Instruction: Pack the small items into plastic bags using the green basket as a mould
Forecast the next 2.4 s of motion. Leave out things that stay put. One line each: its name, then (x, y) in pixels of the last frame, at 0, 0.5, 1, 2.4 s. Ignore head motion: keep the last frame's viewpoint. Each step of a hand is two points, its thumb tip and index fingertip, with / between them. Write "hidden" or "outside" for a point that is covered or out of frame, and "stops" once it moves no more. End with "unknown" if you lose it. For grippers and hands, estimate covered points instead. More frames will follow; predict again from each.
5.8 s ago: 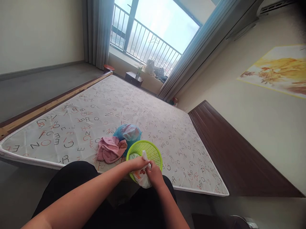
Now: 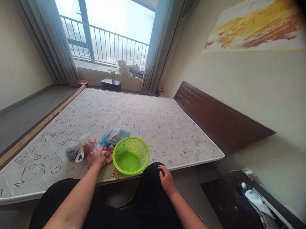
pink cloth: hidden (117, 129) (123, 146) (131, 161)

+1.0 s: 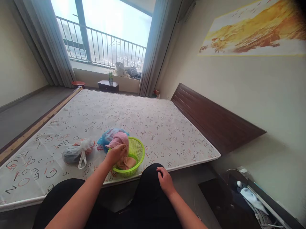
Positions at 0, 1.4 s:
pink cloth: (121, 148) (130, 163)

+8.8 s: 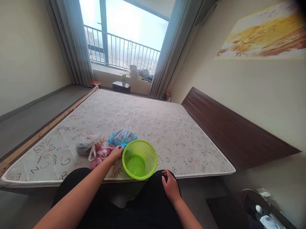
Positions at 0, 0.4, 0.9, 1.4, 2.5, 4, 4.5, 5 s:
green plastic basket: (140, 160) (139, 158) (140, 156) (150, 148) (152, 139) stops
left hand: (125, 147)/(124, 148) (124, 149)/(121, 152) (122, 154)/(119, 155) (125, 154)/(122, 156) (133, 147)/(131, 149) (133, 151)/(132, 152) (132, 151)/(134, 151) (130, 154)/(131, 157)
right hand: (164, 177)/(163, 170) (153, 162)/(155, 158) (153, 164)/(154, 155) (159, 155)/(163, 150) (132, 153)/(129, 149) (135, 150)/(136, 151) (134, 150)/(135, 152) (134, 153)/(134, 153)

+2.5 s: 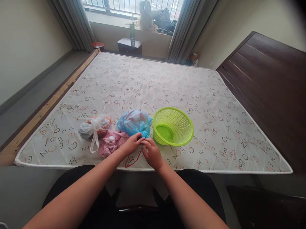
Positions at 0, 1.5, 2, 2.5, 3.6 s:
left hand: (146, 138)/(142, 140) (145, 143)/(143, 143) (144, 142)/(146, 140) (141, 145)/(143, 148) (142, 142)/(144, 139)
right hand: (144, 147)/(139, 142) (148, 141)/(149, 142) (147, 140)/(148, 142) (147, 144)/(147, 143) (145, 145)/(146, 138)

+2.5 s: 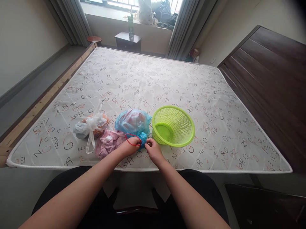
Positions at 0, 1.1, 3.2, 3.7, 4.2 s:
blue plastic bag with red drawstring: (133, 123) (134, 123) (133, 128) stops
left hand: (139, 145)/(141, 148) (141, 142)/(143, 139) (116, 123)/(116, 117) (131, 126)/(127, 121) (134, 132)/(128, 121)
right hand: (145, 144)/(145, 143) (144, 146)/(145, 138) (153, 145)/(151, 143) (146, 143)/(146, 136) (139, 155)/(133, 153)

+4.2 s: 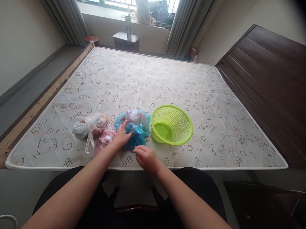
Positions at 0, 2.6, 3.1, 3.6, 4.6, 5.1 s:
blue plastic bag with red drawstring: (133, 128) (141, 146) (121, 138) (128, 146) (132, 145) (126, 145)
filled orange, pink and white plastic bag: hidden hidden (145, 161) (160, 136) (159, 121) (139, 131)
left hand: (133, 131)/(127, 121) (137, 132)/(137, 129) (101, 114)/(101, 114) (121, 123)/(116, 116) (127, 134)/(122, 122) (127, 135)/(126, 121)

